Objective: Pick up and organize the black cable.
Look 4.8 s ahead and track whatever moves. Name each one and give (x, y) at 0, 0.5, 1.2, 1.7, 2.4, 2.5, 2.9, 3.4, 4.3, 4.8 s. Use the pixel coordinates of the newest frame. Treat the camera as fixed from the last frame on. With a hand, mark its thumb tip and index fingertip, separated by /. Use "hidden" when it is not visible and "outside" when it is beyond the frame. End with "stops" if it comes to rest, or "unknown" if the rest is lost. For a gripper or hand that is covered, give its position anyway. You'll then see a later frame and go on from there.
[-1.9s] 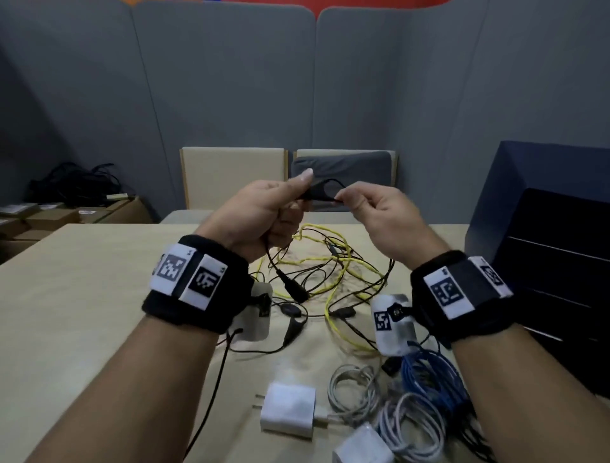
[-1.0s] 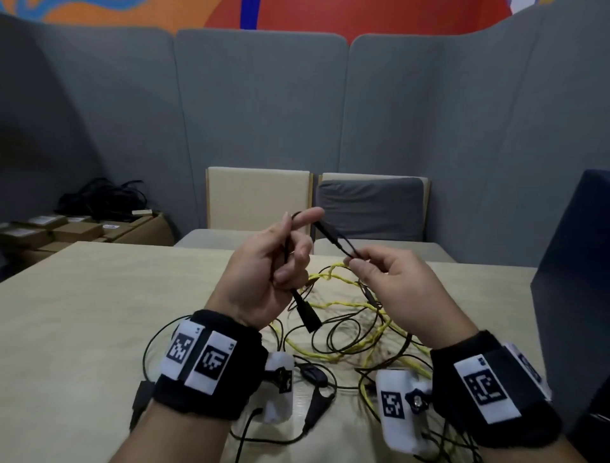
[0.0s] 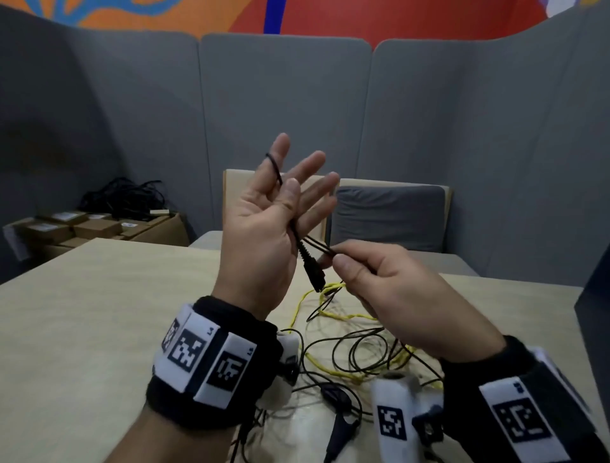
black cable: (309, 243) (377, 246) (371, 221) (384, 268) (316, 225) (317, 227) (362, 240) (392, 253) (313, 222) (349, 227)
left hand: (295, 181)/(295, 136) (365, 239)/(396, 242) (332, 228)/(351, 250) (382, 277)/(424, 258) (296, 190)/(283, 150) (304, 197)/(282, 151) (362, 246)/(374, 190) (383, 247)/(422, 249) (277, 181)/(265, 143) (357, 230)/(341, 170)
right hand: (331, 256)/(318, 270) (393, 232)/(400, 246) (413, 216)/(412, 234) (435, 194)/(427, 203) (348, 274)/(354, 284) (345, 280)/(353, 288) (385, 252)/(393, 263) (419, 194)/(438, 215) (365, 274)/(384, 293) (397, 253)/(389, 265)

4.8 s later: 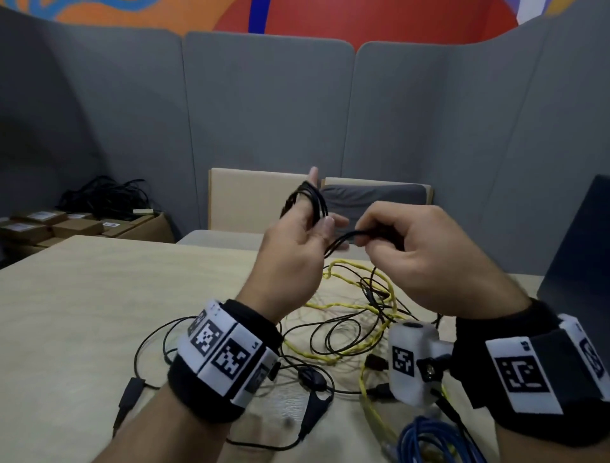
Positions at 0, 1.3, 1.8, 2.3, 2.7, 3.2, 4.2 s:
black cable: (319, 215) (281, 205) (282, 209) (340, 231) (343, 221) (319, 237) (296, 211)
left hand: (328, 218)/(312, 162) (245, 171)/(264, 154) (249, 197)/(256, 198) (354, 230)/(339, 235) (318, 246)/(331, 246) (277, 237)/(278, 232) (262, 186)/(262, 197)
right hand: (363, 238)/(355, 248) (398, 206)/(396, 225) (401, 193)/(420, 223) (363, 235)/(364, 262) (448, 177)/(426, 181) (546, 176)/(550, 196) (411, 210)/(411, 215)

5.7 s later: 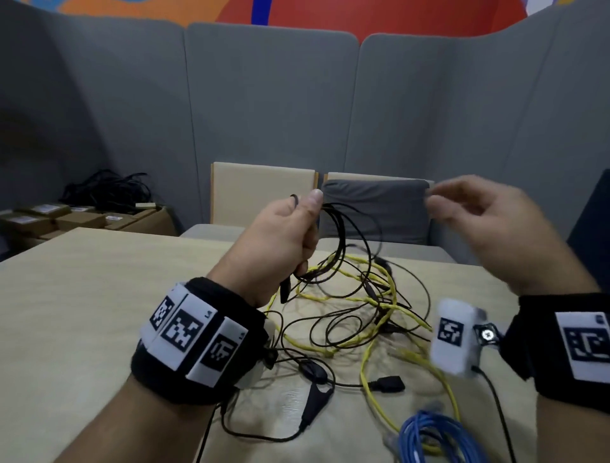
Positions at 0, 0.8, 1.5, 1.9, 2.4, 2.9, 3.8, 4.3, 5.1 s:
black cable: (334, 239) (369, 257) (303, 202) (277, 201) (268, 188) (300, 198) (372, 254) (354, 266) (359, 259)
left hand: (318, 191)/(309, 224) (347, 195)/(355, 233) (258, 156)/(294, 139) (218, 153)/(269, 133) (264, 153)/(224, 113) (315, 206)/(321, 178) (363, 233)/(390, 261) (351, 220)/(342, 237) (348, 230)/(347, 257)
right hand: (420, 199)/(422, 195) (375, 203)/(376, 223) (363, 228)/(366, 244) (393, 199)/(369, 231) (327, 258)/(321, 260) (436, 164)/(442, 164) (359, 315)/(335, 244) (344, 238)/(360, 250) (482, 154)/(473, 169)

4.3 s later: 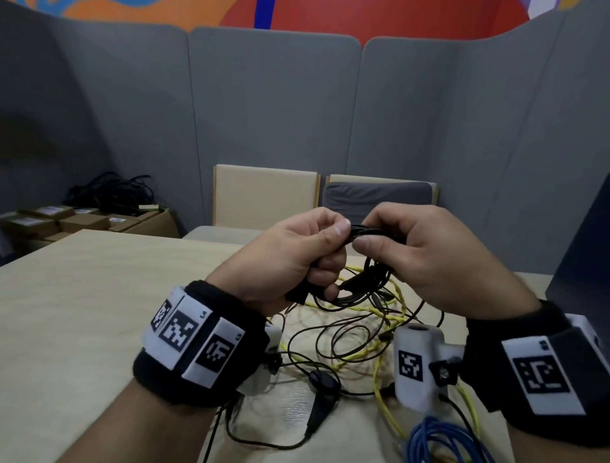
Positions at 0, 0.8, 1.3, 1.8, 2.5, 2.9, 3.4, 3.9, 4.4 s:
black cable: (360, 269) (364, 262) (367, 254) (364, 239) (361, 252) (373, 264) (362, 228) (352, 238) (284, 213)
left hand: (358, 223)/(348, 240) (355, 234)/(354, 260) (348, 223)/(352, 243) (344, 207)/(334, 219) (342, 194)/(360, 229) (351, 240)/(371, 242) (330, 193)/(347, 192) (322, 186)/(342, 201) (238, 157)/(251, 167)
right hand: (350, 241)/(366, 253) (487, 158)/(478, 173) (408, 201)/(404, 197) (371, 221)/(388, 197) (359, 211)/(360, 210) (376, 226)/(373, 225) (367, 207)/(374, 188) (355, 208)/(363, 202) (321, 254)/(312, 259)

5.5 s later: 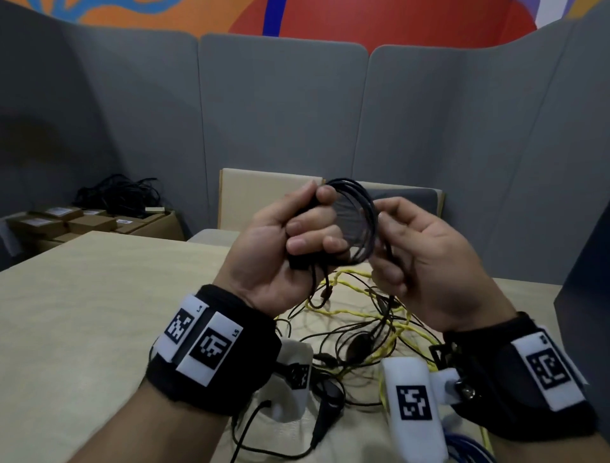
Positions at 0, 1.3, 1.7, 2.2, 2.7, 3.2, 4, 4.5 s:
black cable: (345, 227) (325, 202) (291, 202) (362, 273) (356, 262) (295, 236) (387, 277) (380, 266)
left hand: (317, 180)/(327, 194) (301, 175)/(310, 188) (253, 189)/(272, 191) (372, 230)/(391, 258) (293, 193)/(314, 198) (338, 164)/(345, 215) (326, 192)/(348, 186) (382, 239)/(401, 288)
right hand: (380, 218)/(368, 214) (442, 185)/(443, 209) (475, 207)/(484, 232) (358, 226)/(347, 210) (463, 208)/(462, 225) (326, 247)/(307, 268) (391, 270)/(392, 274) (420, 193)/(428, 201)

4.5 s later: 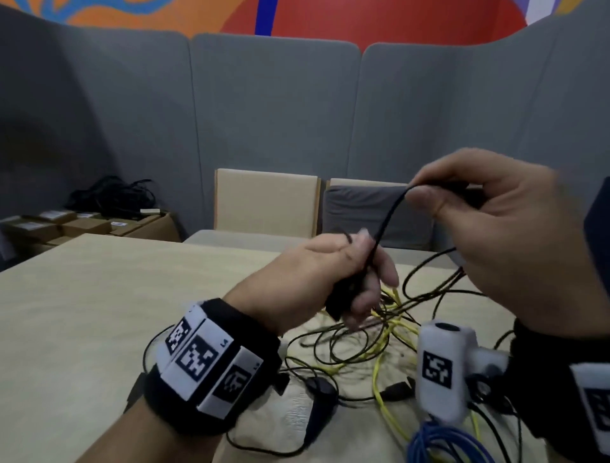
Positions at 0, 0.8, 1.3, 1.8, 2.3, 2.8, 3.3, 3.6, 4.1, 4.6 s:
black cable: (367, 263) (259, 193) (282, 227) (372, 241) (308, 187) (305, 194) (305, 200) (327, 220) (239, 204) (358, 258)
left hand: (369, 235)/(388, 283) (197, 139)/(201, 112) (265, 167)/(235, 122) (364, 223)/(394, 234) (275, 129)/(350, 105) (268, 137)/(323, 114) (274, 141)/(334, 122) (309, 148)/(377, 140) (181, 133)/(223, 119) (367, 214)/(404, 247)
right hand: (404, 189)/(412, 196) (342, 286)/(368, 300) (366, 260)/(374, 275) (422, 168)/(423, 184) (371, 246)/(394, 255) (395, 290)/(386, 241) (337, 242)/(328, 249) (293, 285)/(317, 193) (318, 284)/(344, 295) (394, 196)/(402, 212)

